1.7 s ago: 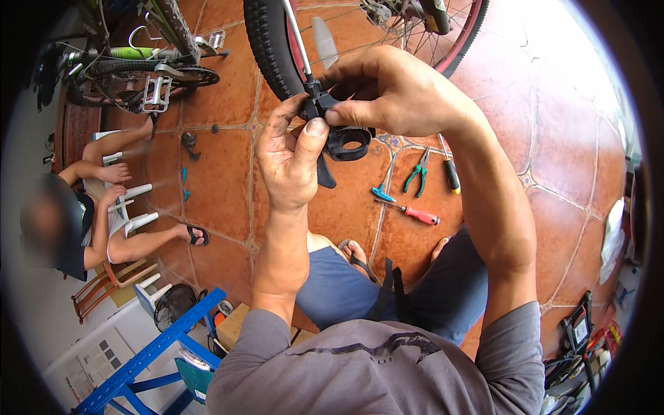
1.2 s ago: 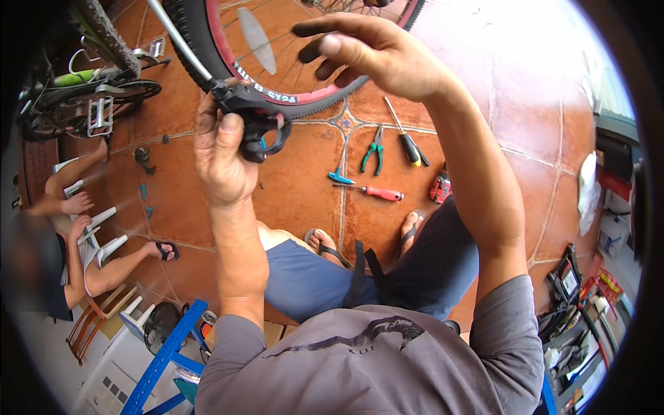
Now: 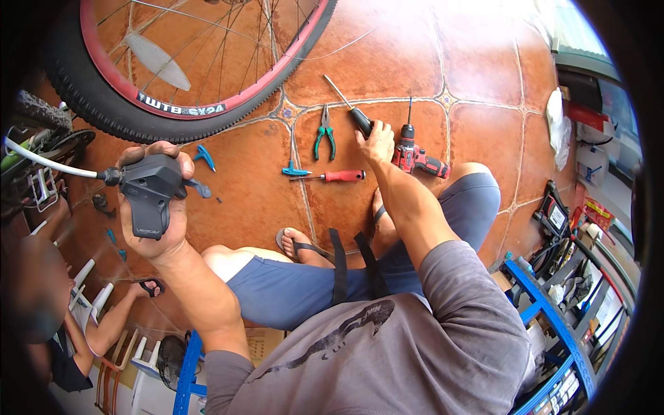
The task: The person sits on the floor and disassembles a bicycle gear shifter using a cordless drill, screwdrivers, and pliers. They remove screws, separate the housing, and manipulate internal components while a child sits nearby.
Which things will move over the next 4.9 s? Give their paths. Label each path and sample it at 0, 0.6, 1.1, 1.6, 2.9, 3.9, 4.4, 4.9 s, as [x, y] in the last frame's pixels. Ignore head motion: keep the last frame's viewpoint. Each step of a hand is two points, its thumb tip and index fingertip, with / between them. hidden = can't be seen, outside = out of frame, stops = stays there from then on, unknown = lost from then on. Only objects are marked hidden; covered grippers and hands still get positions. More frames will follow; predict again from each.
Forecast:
black gear shifter with white cable: [151, 188] [168, 174] [155, 183] [163, 177] [153, 178] [147, 191] [143, 198] [147, 193]
black and yellow screwdriver: [358, 118] [383, 136] [361, 209] [348, 198] [328, 192] [327, 178] [317, 174] [302, 141]
black plastic shifter cover: [150, 188] [168, 174] [156, 182] [164, 176] [153, 170] [145, 185] [145, 196] [148, 191]
left hand: [119, 209]/[139, 144] [139, 196]/[176, 120] [111, 225]/[154, 128] [115, 221]/[163, 123] [170, 182]/[155, 139] [161, 187]/[144, 153] [117, 223]/[130, 157] [109, 208]/[131, 149]
right hand: [363, 132]/[377, 125] [403, 153]/[410, 136] [420, 299]/[448, 213] [412, 289]/[445, 209] [369, 226]/[328, 179] [366, 203]/[331, 156] [379, 242]/[390, 107] [364, 306]/[505, 36]

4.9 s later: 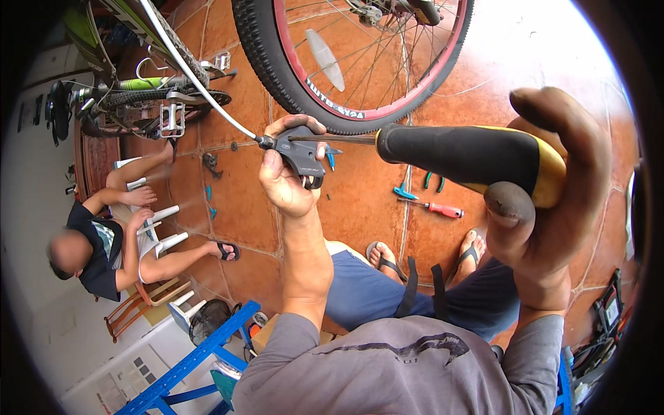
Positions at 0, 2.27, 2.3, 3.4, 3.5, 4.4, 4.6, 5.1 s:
black and yellow screwdriver: [436, 150] [423, 176] [424, 178] [425, 180] [427, 158] [415, 159] [423, 154] [417, 155]
right hand: [473, 219]/[544, 97] [450, 328]/[492, 170] [451, 334]/[494, 171] [484, 302]/[530, 121] [475, 285]/[520, 122] [486, 259]/[520, 128] [489, 270]/[517, 128] [451, 279]/[497, 132]

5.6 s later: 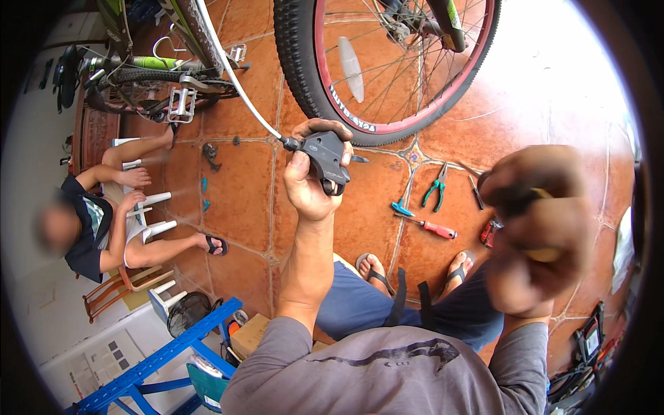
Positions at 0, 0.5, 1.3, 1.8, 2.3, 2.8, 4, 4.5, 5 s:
black gear shifter with white cable: [325, 158] [340, 149] [334, 163] [341, 154] [345, 156] [360, 153] [360, 140] [360, 143] [361, 151]
black and yellow screwdriver: [510, 197] [380, 170] [431, 166] [474, 174] [485, 197] [474, 214] [467, 201] stops
black plastic shifter cover: [327, 156] [344, 145] [367, 141] [475, 158] [495, 167] [488, 163] stops
left hand: [296, 155]/[328, 124] [317, 148]/[345, 120] [297, 146]/[340, 123] [296, 142]/[349, 120] [298, 139]/[353, 120] [317, 147]/[368, 114] [333, 145]/[357, 99] [340, 150]/[353, 106] [344, 154]/[357, 115]
right hand: [465, 246]/[501, 189] [363, 178]/[367, 153] [402, 126]/[401, 133] [462, 132]/[454, 134] [486, 165]/[482, 166] [473, 177]/[476, 183] [373, 202]/[389, 164] [375, 193]/[388, 163] [385, 122]/[375, 105]

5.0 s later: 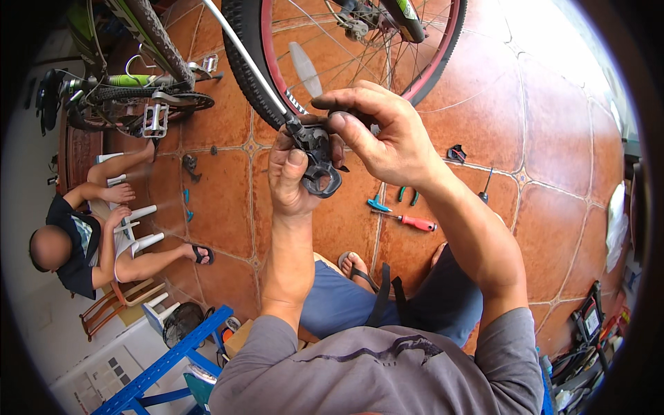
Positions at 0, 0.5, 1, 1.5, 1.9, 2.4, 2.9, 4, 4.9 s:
left hand: [298, 156]/[310, 117] [312, 157]/[315, 119] [304, 153]/[319, 123] [294, 155]/[316, 126] [292, 151]/[312, 128] [297, 151]/[311, 123] [298, 149]/[306, 120] [308, 156]/[305, 123] [291, 150]/[305, 121]
right hand: [335, 121]/[324, 105] [307, 104]/[304, 104] [307, 102]/[303, 107] [316, 124]/[296, 118] [315, 133]/[297, 129] [315, 134]/[295, 127] [314, 129]/[296, 120] [304, 121]/[293, 110] [302, 113]/[289, 101]

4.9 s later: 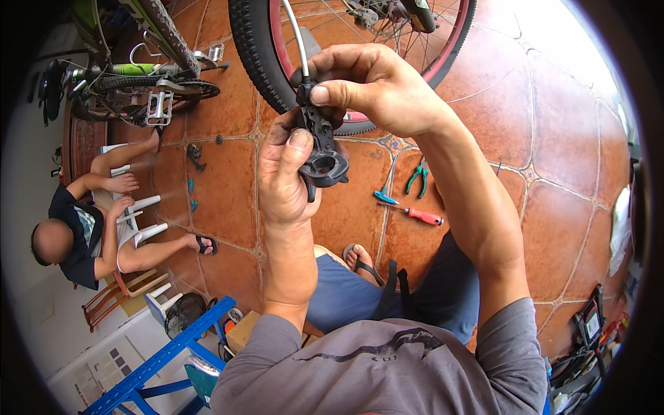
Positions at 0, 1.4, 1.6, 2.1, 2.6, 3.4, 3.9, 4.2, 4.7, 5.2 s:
black gear shifter with white cable: [320, 141] [320, 141] [322, 137] [317, 136] [304, 132] [303, 125] [308, 119] [312, 117] [323, 119] [322, 121]
left hand: [299, 135]/[313, 106] [296, 130]/[312, 106] [301, 125]/[312, 102] [297, 135]/[302, 99] [276, 136]/[294, 96] [289, 138]/[282, 96] [296, 134]/[286, 95] [298, 131]/[291, 94] [314, 133]/[296, 97] [318, 139]/[306, 102]
right hand: [311, 96]/[297, 84] [314, 94]/[302, 83] [311, 94]/[300, 80] [336, 95]/[331, 92] [348, 119]/[338, 107] [321, 151]/[325, 111] [323, 138]/[327, 107] [329, 130]/[338, 111] [338, 132]/[343, 111] [337, 140]/[340, 113]

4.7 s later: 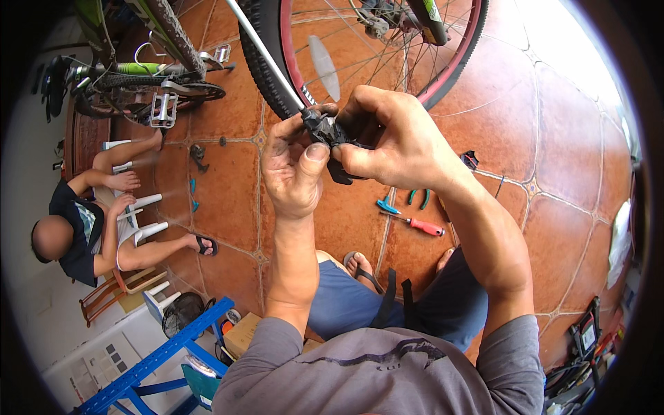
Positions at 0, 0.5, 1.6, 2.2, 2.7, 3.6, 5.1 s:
black gear shifter with white cable: [331, 135] [330, 136] [345, 133] [335, 134] [336, 133] [312, 133] [333, 130]
left hand: [321, 148]/[305, 111] [325, 155]/[315, 116] [337, 143]/[329, 103] [335, 135]/[321, 99] [337, 135]/[321, 103] [307, 146]/[305, 93] [318, 157]/[338, 107]
right hand: [345, 149]/[351, 126] [345, 157]/[348, 128] [362, 146]/[356, 126] [363, 170]/[351, 125] [365, 164]/[355, 130] [334, 184]/[340, 131] [365, 149]/[363, 127]

